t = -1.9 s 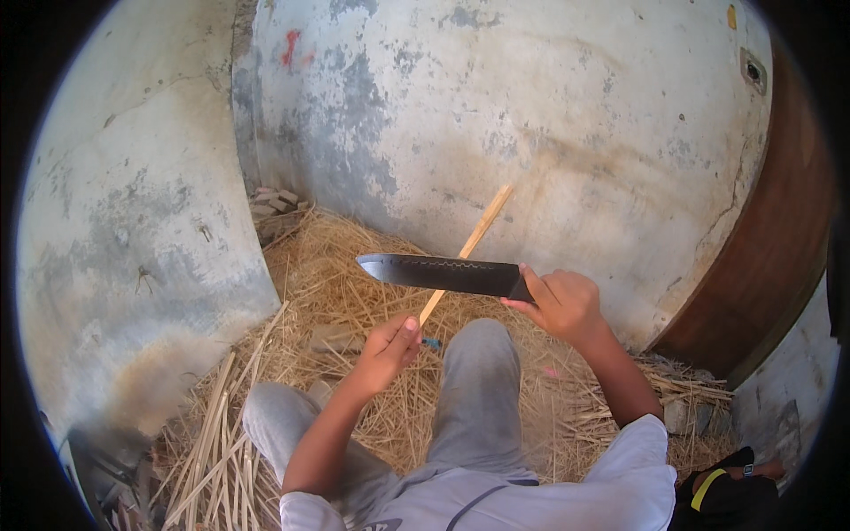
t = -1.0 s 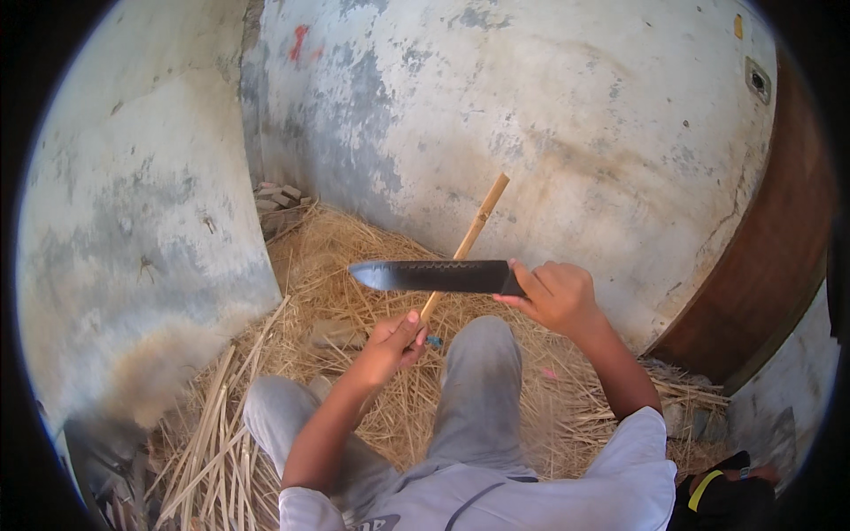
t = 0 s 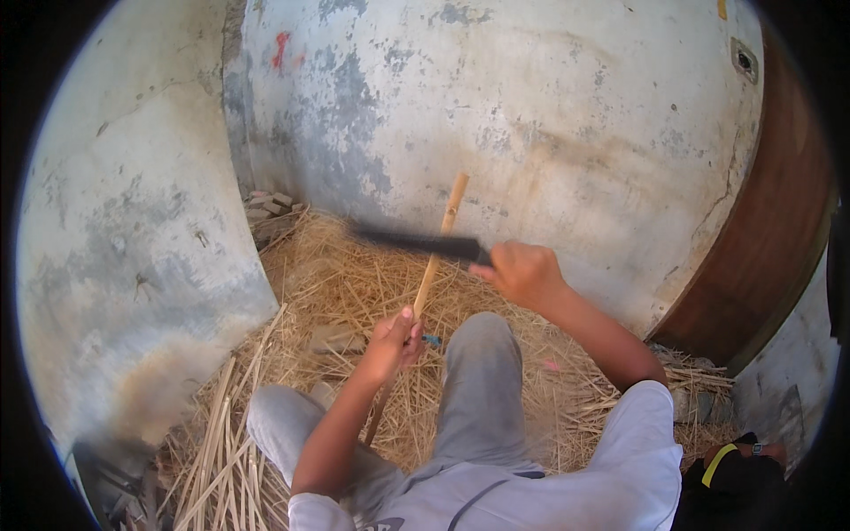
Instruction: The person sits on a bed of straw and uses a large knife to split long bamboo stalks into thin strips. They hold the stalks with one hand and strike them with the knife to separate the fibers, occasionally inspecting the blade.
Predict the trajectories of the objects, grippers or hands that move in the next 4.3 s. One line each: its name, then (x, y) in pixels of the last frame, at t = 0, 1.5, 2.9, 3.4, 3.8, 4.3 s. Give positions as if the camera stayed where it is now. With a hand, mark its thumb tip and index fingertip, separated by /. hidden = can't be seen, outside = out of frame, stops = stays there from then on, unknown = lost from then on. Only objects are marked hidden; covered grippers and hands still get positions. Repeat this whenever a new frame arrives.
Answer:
large black kitchen knife: (432, 244) (422, 273) (415, 304) (419, 302) (419, 304) (442, 305)
long pale bamboo strip: (421, 299) (399, 301) (276, 292) hidden hidden hidden
left hand: (410, 306)/(414, 335) (398, 313)/(400, 319) (270, 306)/(268, 305) outside outside outside
right hand: (483, 259)/(513, 251) (421, 293)/(415, 312) (420, 296)/(416, 304) (433, 291)/(431, 298) (425, 293)/(423, 300) (448, 290)/(447, 297)

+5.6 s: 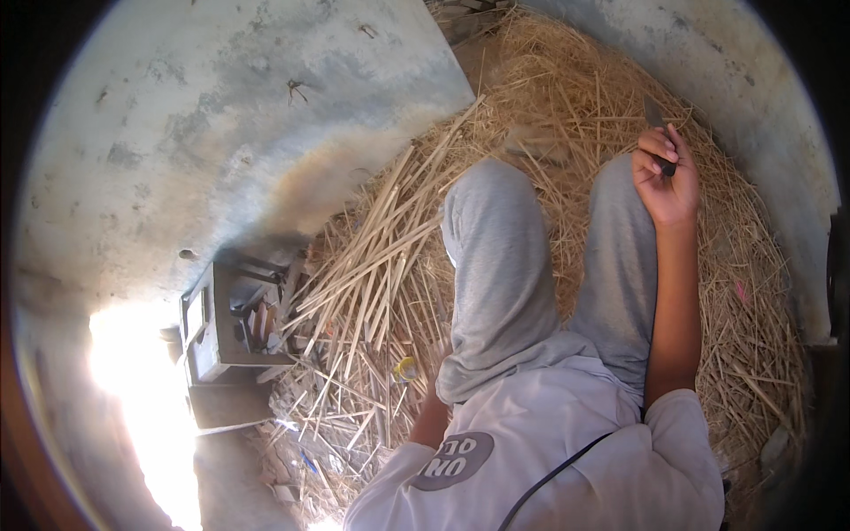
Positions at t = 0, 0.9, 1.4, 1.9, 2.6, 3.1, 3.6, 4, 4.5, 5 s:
large black kitchen knife: (657, 130) (639, 128) (652, 142) (652, 143) (652, 142) (685, 127) (693, 178) (703, 159) (719, 176) (722, 175)
thin brownish bamboo strip: hidden hidden (407, 364) (407, 337) hidden hidden hidden hidden hidden hidden
left hand: (450, 336)/(435, 331) (454, 362)/(444, 362) (412, 415)/(404, 424) (409, 452)/(402, 457) (363, 355)/(342, 362) (392, 305)/(388, 276) (539, 225)/(525, 201) (632, 278)/(640, 284) (561, 297)/(549, 270) (578, 301)/(570, 281)
right hand: (669, 127)/(666, 135) (651, 123)/(652, 134) (663, 125)/(661, 135) (661, 124)/(663, 137) (662, 124)/(665, 137) (685, 137)/(672, 136) (695, 204)/(682, 211) (750, 231)/(705, 188) (736, 210)/(696, 196) (738, 206)/(698, 194)

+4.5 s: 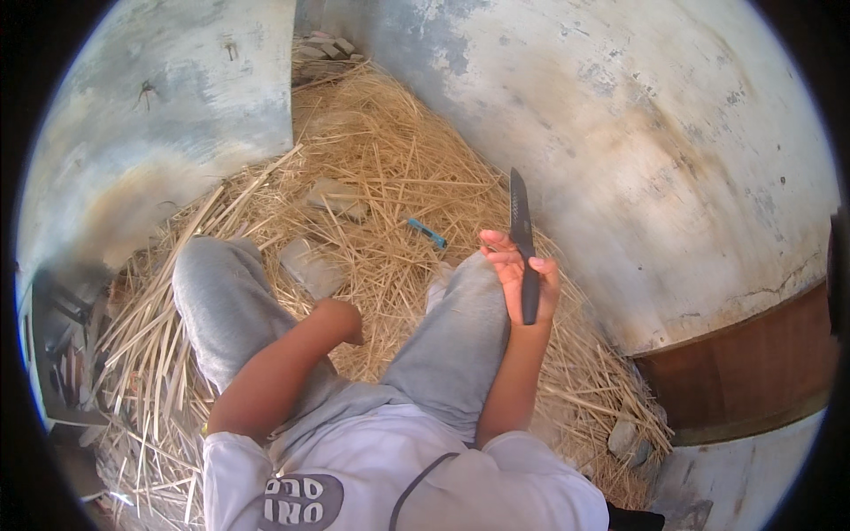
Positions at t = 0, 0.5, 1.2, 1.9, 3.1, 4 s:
large black kitchen knife: (522, 236) (526, 236) (488, 238) (445, 214) (441, 267) (442, 267)
left hand: (361, 347)/(348, 322) (378, 351)/(369, 332) (393, 340)/(389, 320) (419, 262)/(416, 238) (425, 272)/(424, 280) (429, 269)/(429, 277)
right hand: (537, 263)/(496, 254) (539, 260)/(499, 252) (492, 262)/(472, 258) (436, 277)/(453, 269) (453, 265)/(452, 263) (466, 268)/(457, 268)

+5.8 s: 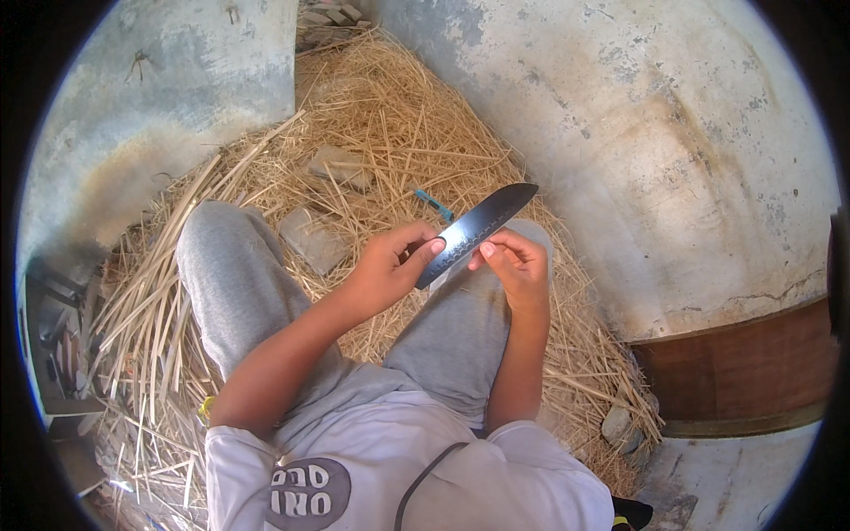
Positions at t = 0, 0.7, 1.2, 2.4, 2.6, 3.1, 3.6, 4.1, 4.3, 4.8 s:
large black kitchen knife: (460, 243) (458, 243) (453, 261) (458, 260) (458, 258) (451, 259) (447, 256) (442, 240) (439, 241) (434, 244)
left hand: (439, 247)/(438, 254) (439, 247)/(438, 253) (447, 256)/(442, 273) (446, 256)/(440, 273) (445, 255)/(439, 272) (438, 254)/(433, 272) (437, 252)/(428, 268) (426, 250)/(417, 261) (420, 252)/(412, 263) (418, 254)/(408, 263)
right hand: (483, 249)/(477, 241) (479, 252)/(477, 245) (482, 254)/(478, 250) (496, 243)/(482, 252) (494, 241)/(483, 249) (480, 249)/(476, 253) (478, 244)/(478, 254) (502, 232)/(492, 230) (495, 233)/(487, 231) (485, 240)/(480, 236)

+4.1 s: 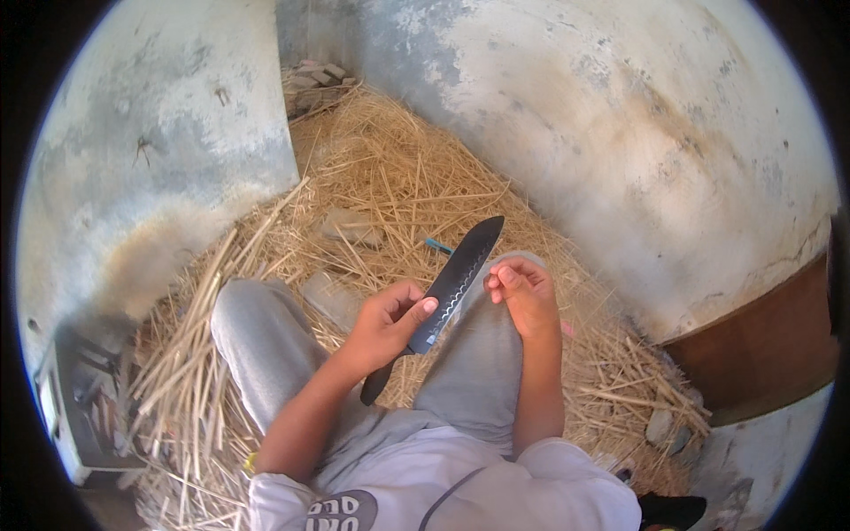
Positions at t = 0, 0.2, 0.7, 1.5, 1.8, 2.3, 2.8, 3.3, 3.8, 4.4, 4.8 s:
large black kitchen knife: (446, 291) (444, 292) (441, 295) (439, 296) (423, 292) (458, 325) (457, 328) (468, 323) (462, 323) stops
left hand: (433, 302)/(427, 313) (428, 305)/(423, 315) (427, 307)/(420, 315) (426, 300)/(421, 316) (418, 294)/(416, 314) (432, 314)/(465, 333) (440, 338)/(448, 345) (435, 328)/(443, 350) (433, 306)/(448, 338) (432, 311)/(446, 341) (435, 319)/(437, 349)
right hand: (501, 273)/(493, 273) (495, 275)/(488, 274) (486, 284)/(481, 281) (498, 271)/(483, 279) (468, 286)/(461, 269) (485, 273)/(479, 270) (497, 279)/(496, 274) (510, 284)/(504, 271) (515, 266)/(504, 261) (508, 271)/(501, 269) (501, 283)/(504, 280)

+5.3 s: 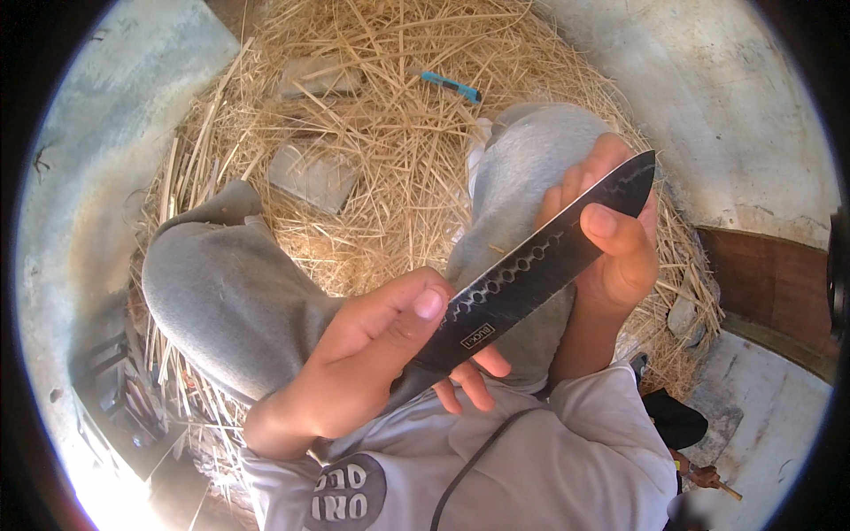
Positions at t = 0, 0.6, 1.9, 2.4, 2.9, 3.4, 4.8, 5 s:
large black kitchen knife: (505, 292) (501, 287) (506, 294) (516, 290) (495, 285) (504, 287) (469, 262) (462, 256)
left hand: (433, 281)/(475, 318) (460, 290)/(461, 299) (370, 294)/(386, 315) (471, 300)/(469, 272) (451, 282)/(452, 272) (435, 261)/(436, 253) (383, 225)/(358, 232) (386, 227)/(356, 230)
right hand: (593, 211)/(593, 191) (585, 226)/(589, 195) (572, 230)/(571, 203) (566, 233)/(568, 206) (553, 236)/(560, 211) (560, 229)/(567, 205) (542, 159)/(533, 146) (534, 159)/(527, 146)

